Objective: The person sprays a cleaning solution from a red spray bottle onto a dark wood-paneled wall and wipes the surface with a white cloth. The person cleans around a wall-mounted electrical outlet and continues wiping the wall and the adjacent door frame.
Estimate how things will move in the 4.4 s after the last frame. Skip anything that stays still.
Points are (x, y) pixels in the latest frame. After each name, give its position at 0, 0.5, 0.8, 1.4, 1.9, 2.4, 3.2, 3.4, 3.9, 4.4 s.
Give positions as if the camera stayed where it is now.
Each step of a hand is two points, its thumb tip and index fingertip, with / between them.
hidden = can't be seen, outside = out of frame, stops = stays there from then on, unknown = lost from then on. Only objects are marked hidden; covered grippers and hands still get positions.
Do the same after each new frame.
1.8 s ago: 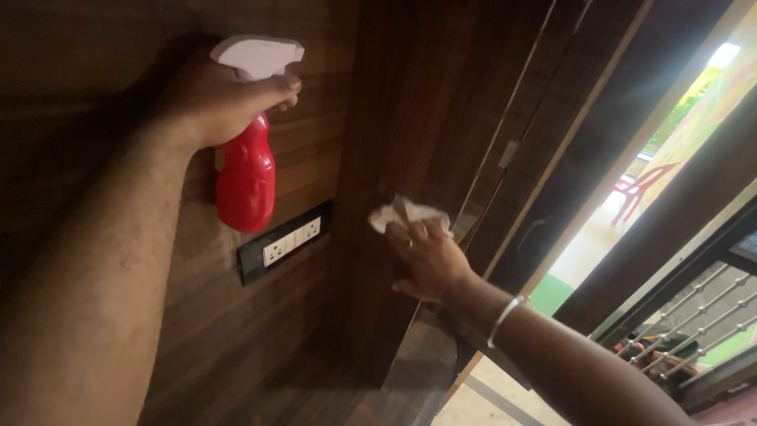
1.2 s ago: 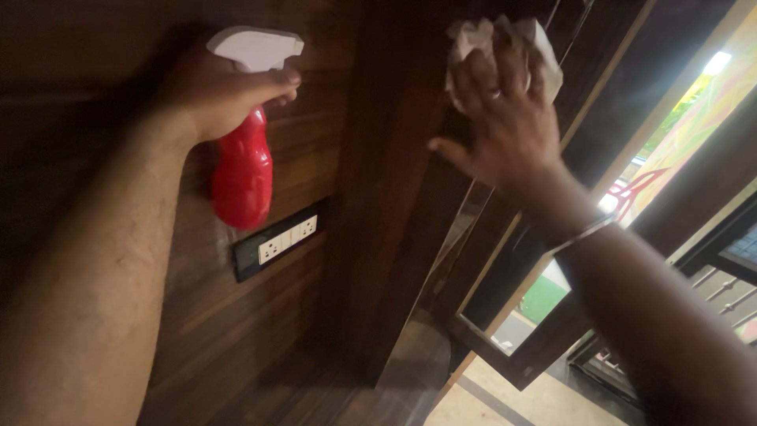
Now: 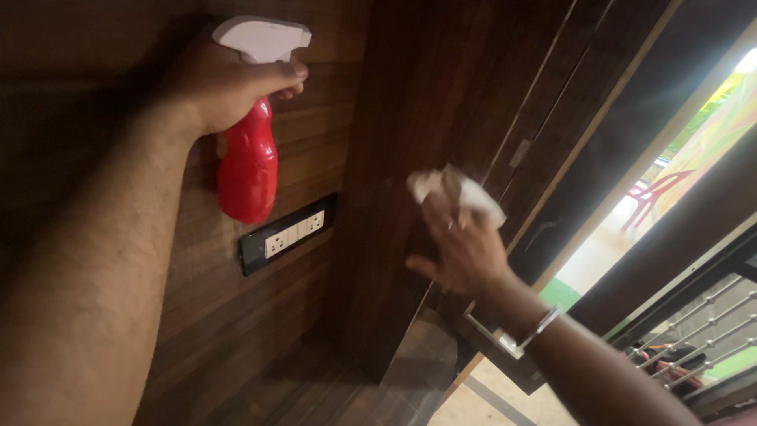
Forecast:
red spray bottle with white nozzle: (250, 125) (254, 127) (253, 124) (255, 125) (253, 122) (252, 121) (260, 182) (268, 253) (272, 302) (287, 316)
crumpled white cloth: (457, 195) (458, 215) (482, 175) (425, 290) (458, 212) (412, 293) (404, 260) (400, 265) (411, 217) (403, 260)
left hand: (300, 71)/(303, 41) (301, 71)/(303, 46) (305, 70)/(304, 47) (307, 74)/(304, 52) (301, 72)/(294, 68) (303, 67)/(296, 60) (310, 128)/(304, 98) (295, 204)/(294, 180) (295, 260)/(292, 244) (313, 277)/(310, 262)
right hand: (407, 262)/(427, 197) (427, 272)/(425, 227) (420, 239)/(439, 177) (401, 344)/(405, 292) (402, 261)/(423, 202) (389, 344)/(394, 290) (379, 316)/(386, 260) (382, 321)/(381, 265) (380, 270)/(384, 215) (380, 313)/(385, 259)

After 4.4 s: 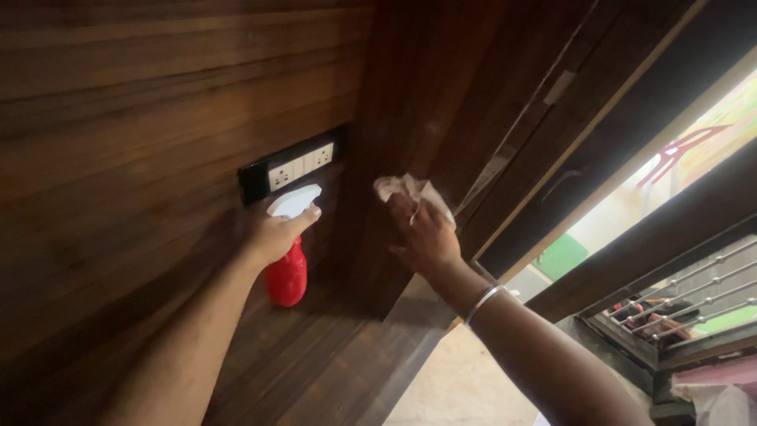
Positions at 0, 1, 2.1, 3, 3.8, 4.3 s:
red spray bottle with white nozzle: (287, 250) (283, 264) (282, 265) (288, 281) (298, 287) (291, 287)
crumpled white cloth: (414, 198) (379, 235) (398, 182) (394, 214) (391, 211) (351, 215)
left hand: (315, 211)/(313, 194) (309, 226)/(307, 209) (300, 229)/(298, 216) (309, 245)/(306, 232) (319, 253)/(317, 238) (311, 251)/(307, 239)
right hand: (386, 251)/(395, 196) (368, 282)/(366, 231) (383, 231)/(385, 184) (383, 266)/(380, 220) (382, 257)/(374, 218) (355, 257)/(348, 224)

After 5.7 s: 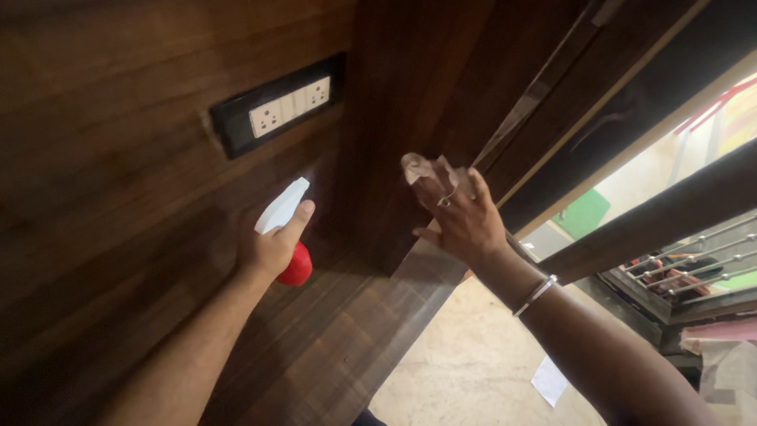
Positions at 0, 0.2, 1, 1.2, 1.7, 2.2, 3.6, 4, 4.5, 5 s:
red spray bottle with white nozzle: (287, 239) (285, 246) (261, 259) (244, 251) (228, 240) (225, 242) (223, 242) stops
crumpled white cloth: (433, 176) (442, 163) (423, 118) (408, 64) (368, 180) (366, 112) (370, 180) (373, 171) (359, 122) (363, 206)
left hand: (308, 206)/(302, 190) (308, 208)/(301, 194) (282, 218)/(277, 207) (264, 210)/(257, 199) (246, 197)/(239, 189) (246, 198)/(240, 190) (245, 196)/(241, 186) (246, 196)/(242, 185) (242, 199)/(238, 189) (240, 198)/(238, 190)
right hand: (414, 233)/(415, 183) (418, 220)/(423, 171) (400, 187)/(406, 128) (377, 147)/(386, 79) (378, 240)/(372, 219) (380, 166)/(357, 117) (376, 179)/(365, 180) (388, 208)/(372, 179) (367, 181)/(356, 131) (359, 261)/(359, 215)

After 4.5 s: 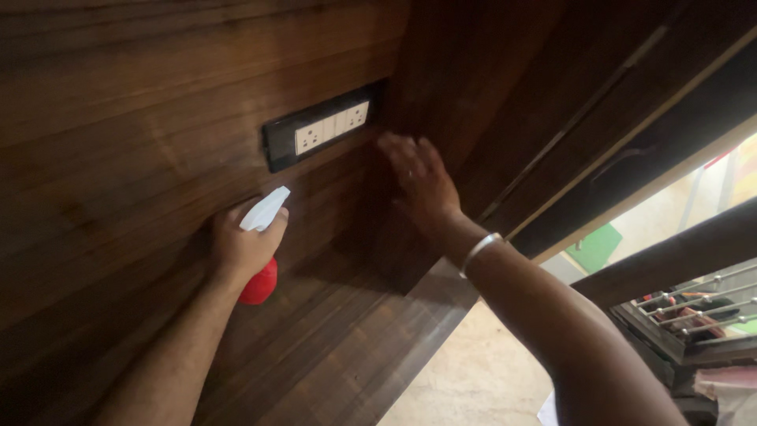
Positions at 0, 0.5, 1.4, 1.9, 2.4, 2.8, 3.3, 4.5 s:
red spray bottle with white nozzle: (260, 250) (256, 253) (252, 253) (256, 256) (259, 254) (262, 254) (261, 254) (293, 285)
crumpled white cloth: (393, 147) (387, 226) (400, 254) (374, 214) (406, 228) (385, 244) (413, 246) (403, 232)
left hand: (283, 210)/(280, 201) (281, 209)/(279, 201) (280, 212)/(278, 199) (281, 214)/(280, 203) (282, 214)/(280, 206) (284, 215)/(282, 205) (284, 212)/(280, 205) (307, 251)/(299, 247)
right hand: (395, 203)/(389, 155) (379, 279)/(383, 234) (407, 292)/(396, 267) (377, 252)/(369, 221) (412, 270)/(394, 239) (389, 283)/(380, 252) (423, 279)/(408, 253) (407, 262)/(393, 236)

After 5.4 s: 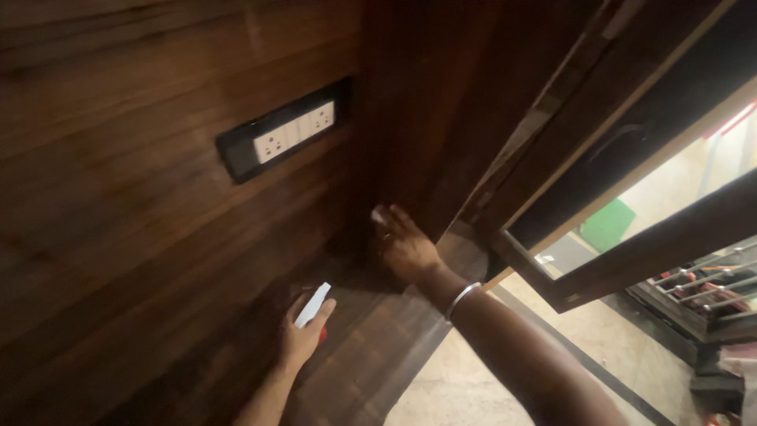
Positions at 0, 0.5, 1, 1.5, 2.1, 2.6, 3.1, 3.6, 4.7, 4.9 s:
red spray bottle with white nozzle: (315, 319) (356, 316) (353, 322) (351, 321) (370, 344) (436, 311) (455, 308) (450, 305) (450, 292) (456, 284)
crumpled white cloth: (381, 220) (381, 259) (349, 259) (288, 281) (291, 288) (351, 282) (367, 286) (367, 280) (402, 258) (392, 233)
left hand: (331, 303)/(322, 291) (361, 319)/(350, 288) (345, 261)/(352, 255) (281, 270)/(279, 262) (297, 287)/(291, 273) (353, 280)/(339, 267) (367, 282)/(350, 270) (369, 280)/(350, 266) (409, 249)/(394, 239) (400, 243)/(382, 227)
right hand: (393, 252)/(378, 235) (389, 271)/(386, 249) (361, 280)/(356, 254) (333, 340)/(377, 286) (363, 329)/(372, 308) (419, 298)/(424, 291) (433, 290)/(435, 270) (427, 289)/(432, 277) (430, 280)/(435, 266) (440, 275)/(445, 254)

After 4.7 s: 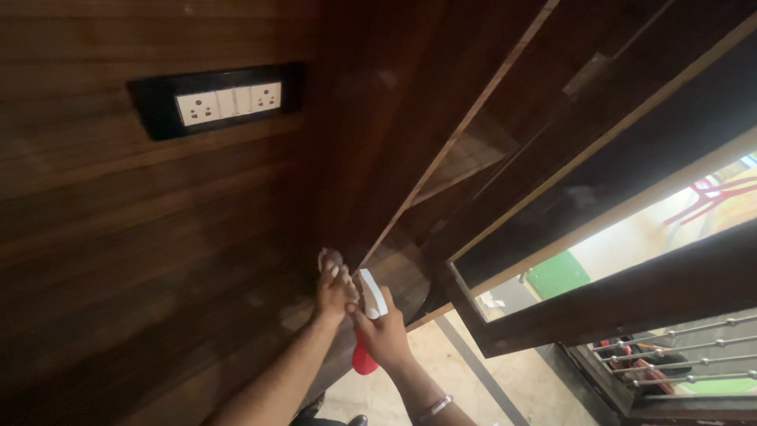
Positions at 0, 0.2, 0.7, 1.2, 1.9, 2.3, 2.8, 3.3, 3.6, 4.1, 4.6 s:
red spray bottle with white nozzle: (369, 324) (378, 317) (378, 325) (372, 329) (347, 321) (351, 320) (359, 316) (366, 339) (387, 330) (386, 329) (394, 320)
crumpled white cloth: (336, 272) (331, 243) (336, 246) (305, 279) (270, 303) (273, 302) (279, 298) (288, 288) (338, 256) (339, 273) (320, 217)
left hand: (345, 265)/(334, 250) (335, 256)/(323, 235) (347, 260)/(329, 231) (296, 273)/(290, 262) (262, 299)/(262, 282) (265, 299)/(264, 279) (273, 295)/(273, 275) (286, 285)/(278, 265) (342, 262)/(329, 240) (337, 263)/(327, 256) (333, 214)/(312, 201)
right hand: (351, 306)/(362, 291) (364, 303)/(376, 280) (366, 309)/(378, 283) (353, 310)/(363, 307) (331, 300)/(341, 297) (337, 300)/(348, 300) (346, 309)/(364, 302) (353, 327)/(370, 308) (373, 317)/(393, 297) (376, 318)/(385, 304) (385, 309)/(394, 298)

